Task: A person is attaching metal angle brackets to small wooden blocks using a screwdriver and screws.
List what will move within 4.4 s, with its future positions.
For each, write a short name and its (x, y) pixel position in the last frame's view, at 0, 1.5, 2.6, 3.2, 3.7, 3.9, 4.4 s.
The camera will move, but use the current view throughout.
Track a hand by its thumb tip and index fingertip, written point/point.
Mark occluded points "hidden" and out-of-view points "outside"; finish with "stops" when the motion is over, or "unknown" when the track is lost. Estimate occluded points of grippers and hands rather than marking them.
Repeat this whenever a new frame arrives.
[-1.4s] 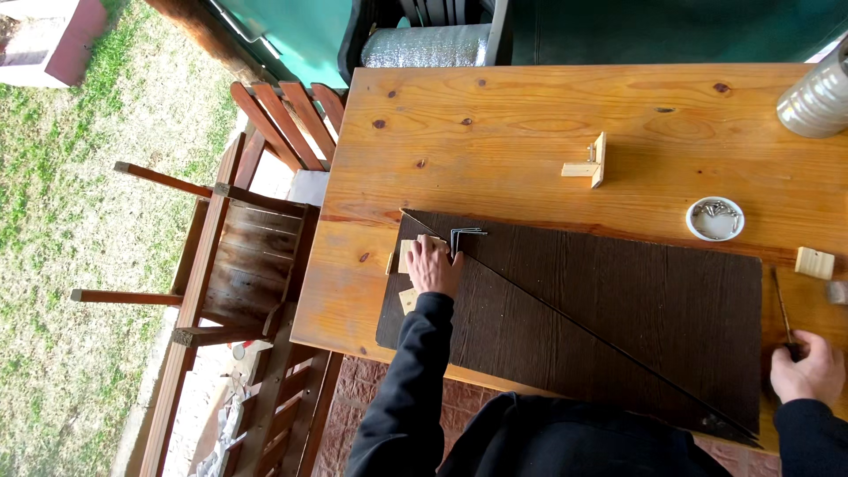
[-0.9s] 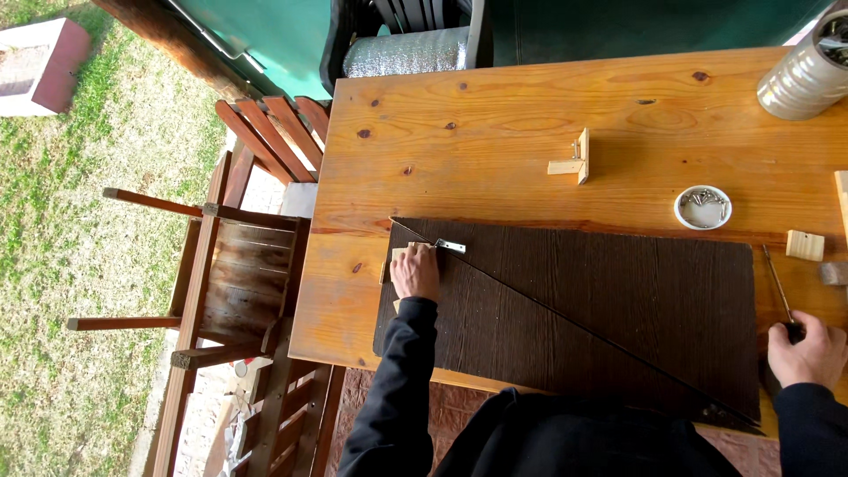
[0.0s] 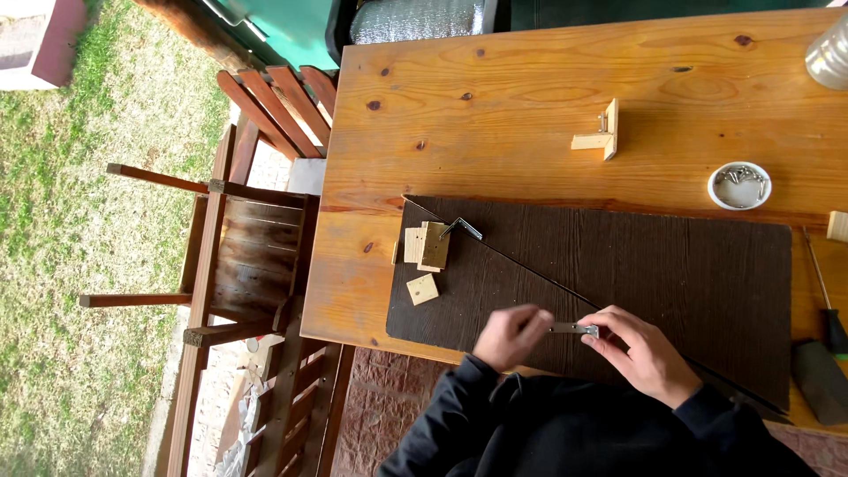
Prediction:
metal angle bracket: (574, 329) (611, 321) (708, 320) (704, 329) (721, 333) (732, 326) (736, 317)
rough rectangular wooden block: (433, 246) (492, 284) (666, 319) (697, 321) (714, 325) (726, 324) (733, 309)
left hand: (548, 315)/(532, 334) (474, 281)/(472, 267) (636, 322)/(635, 271) (655, 309)/(657, 277) (683, 329)/(672, 274) (691, 329)/(681, 272) (694, 318)/(683, 257)
right hand: (585, 343)/(578, 329) (619, 334)/(615, 317) (713, 314)/(707, 301) (703, 314)/(699, 304) (721, 313)/(718, 309) (738, 303)/(734, 298) (735, 295)/(733, 288)

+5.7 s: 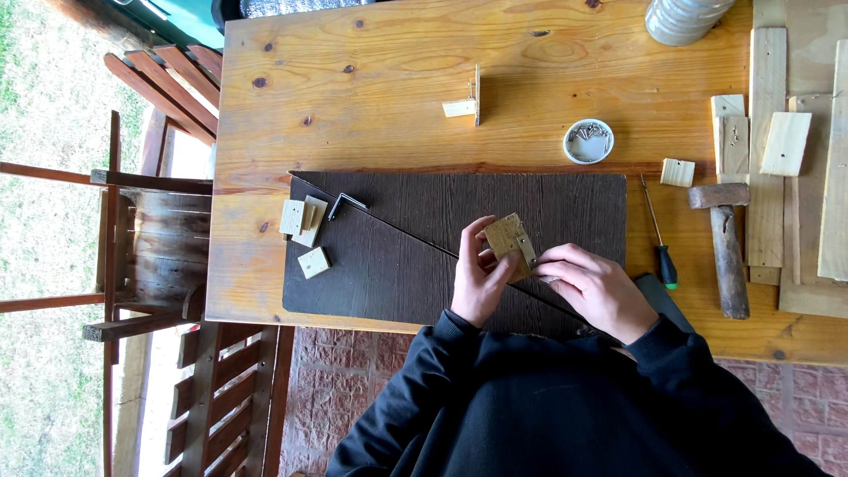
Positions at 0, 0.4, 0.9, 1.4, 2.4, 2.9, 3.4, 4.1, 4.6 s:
metal angle bracket: (529, 253) (527, 262) (528, 275) (541, 257) (566, 259) (535, 256) stops
rough rectangular wooden block: (509, 246) (505, 247) (503, 251) (526, 242) (551, 245) (519, 239) stops
left hand: (514, 257)/(493, 219) (519, 259)/(488, 224) (519, 262)/(487, 227) (536, 248)/(515, 213) (543, 273)/(551, 261) (517, 267)/(530, 251) (514, 264)/(530, 253) (513, 270)/(528, 255) (521, 266)/(526, 254)
right hand: (545, 280)/(538, 274) (542, 284)/(533, 277) (552, 265)/(545, 257) (543, 251)/(541, 244) (568, 250)/(569, 246) (535, 248)/(536, 245) (535, 246)/(534, 245) (590, 138)/(589, 135) (569, 141)/(575, 142)

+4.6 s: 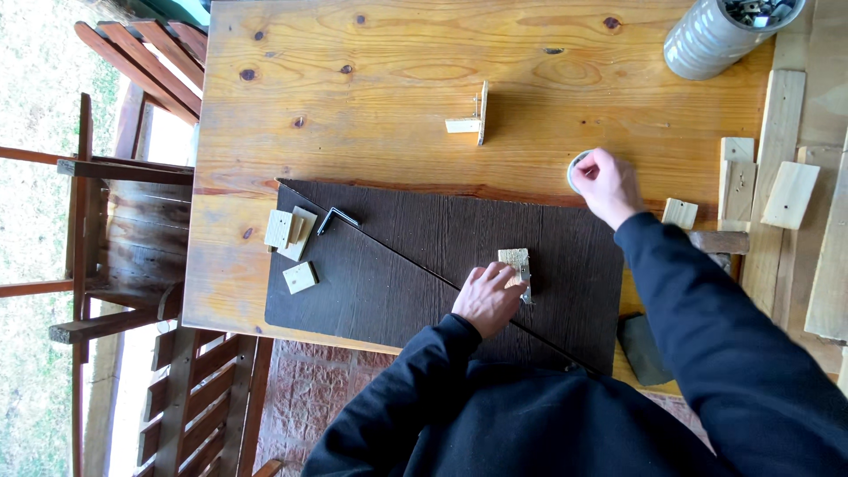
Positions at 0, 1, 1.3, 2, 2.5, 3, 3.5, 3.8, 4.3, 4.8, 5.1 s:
screwdriver with black and green handle: (661, 295) (661, 295) (661, 295) (661, 295) (661, 295) (661, 295) (661, 295) (661, 295) (669, 279) (607, 316) (591, 319)
small metal screw: (578, 170) (526, 276) (526, 286) (529, 282) hidden hidden hidden hidden hidden hidden hidden
left hand: (516, 297)/(523, 286) (527, 287)/(523, 288) (528, 288)/(526, 282) (527, 287)/(526, 286) (529, 285)/(528, 284) (529, 287)/(528, 286) (530, 287)/(528, 285) stops
right hand: (576, 170)/(582, 171) (534, 285)/(533, 278) (535, 290)/(534, 288) (531, 288)/(532, 283) (526, 302)/(537, 285) (548, 289)/(543, 284) (529, 285)/(531, 281) (544, 284)/(544, 284) (659, 301)/(672, 285) (627, 314)/(623, 296) (607, 308)/(610, 311)

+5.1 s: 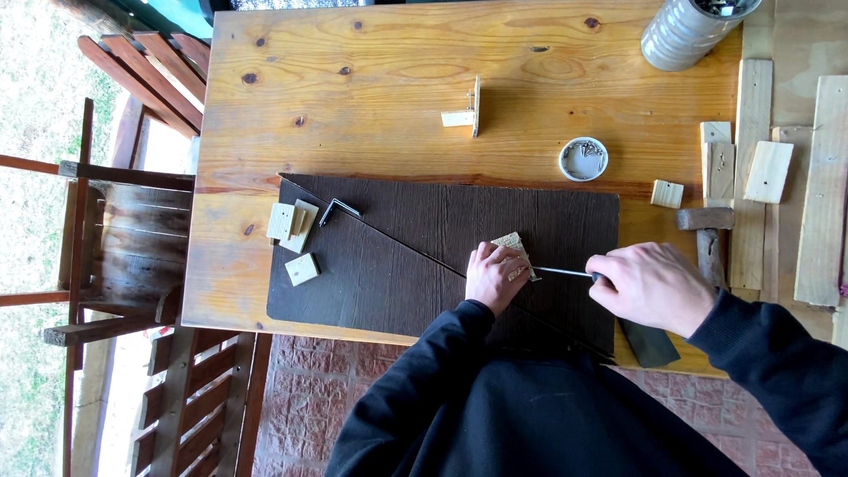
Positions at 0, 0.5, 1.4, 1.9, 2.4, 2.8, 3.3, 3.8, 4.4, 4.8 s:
screwdriver with black and green handle: (586, 274) (571, 270) (546, 268) (550, 266) stops
right hand: (601, 277)/(603, 280) (588, 271)/(592, 283) (561, 277)/(531, 249) (554, 276)/(539, 243) (559, 271)/(553, 247) (562, 276)/(549, 254) (560, 277)/(539, 257) (568, 275)/(550, 250) (573, 277)/(556, 253) (559, 278)/(571, 259)

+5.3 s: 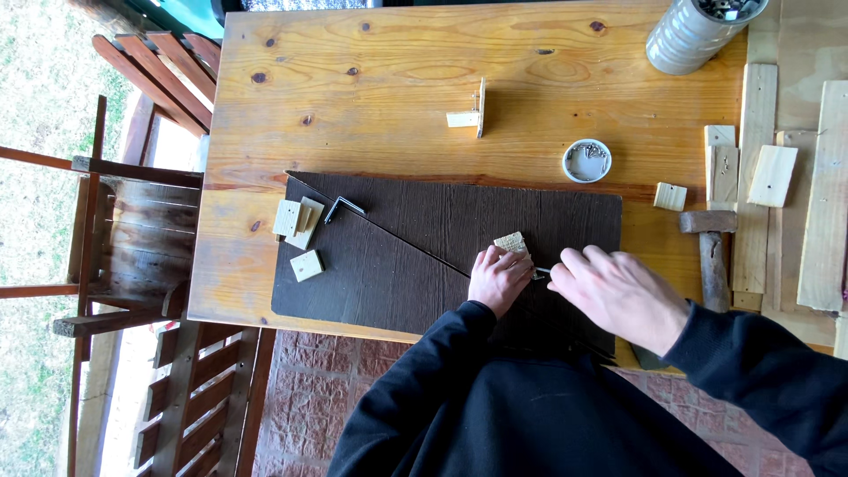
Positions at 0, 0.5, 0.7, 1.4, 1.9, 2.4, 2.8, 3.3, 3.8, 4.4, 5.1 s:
right hand: (563, 283)/(568, 278) (568, 272)/(580, 266) (581, 275)/(579, 255) (570, 278)/(586, 263) (575, 299)/(579, 299) (584, 273)/(581, 264) (566, 275)/(571, 279) (576, 276)/(571, 274) (575, 263)/(584, 266) (573, 285)/(572, 284) (582, 282)/(585, 285)

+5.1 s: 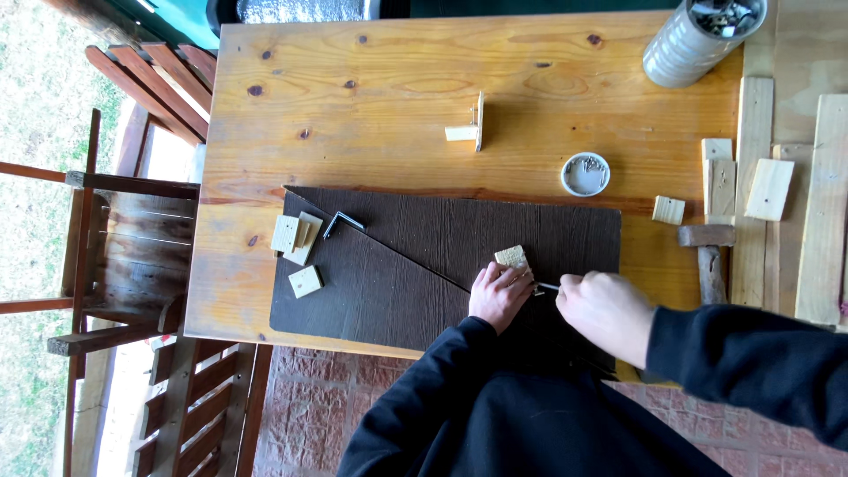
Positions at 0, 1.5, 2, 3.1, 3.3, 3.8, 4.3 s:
screwdriver with black and green handle: (554, 288) (588, 274) (545, 249) (557, 249) (565, 259) (549, 285) (523, 283)
metal angle bracket: (537, 290) (532, 284) (535, 284) (525, 284) (511, 285) (506, 279) (505, 279)
left hand: (533, 282)/(534, 275) (531, 283)/(528, 273) (531, 284)/(530, 273) (533, 293)/(526, 278) (514, 292)/(517, 280) (506, 284)/(507, 275) (516, 284)/(509, 277)
right hand: (581, 299)/(583, 302) (600, 272)/(602, 282) (544, 273)/(559, 274) (561, 264)/(569, 268) (580, 268)/(581, 271) (573, 290)/(577, 295) (549, 282)/(554, 285)

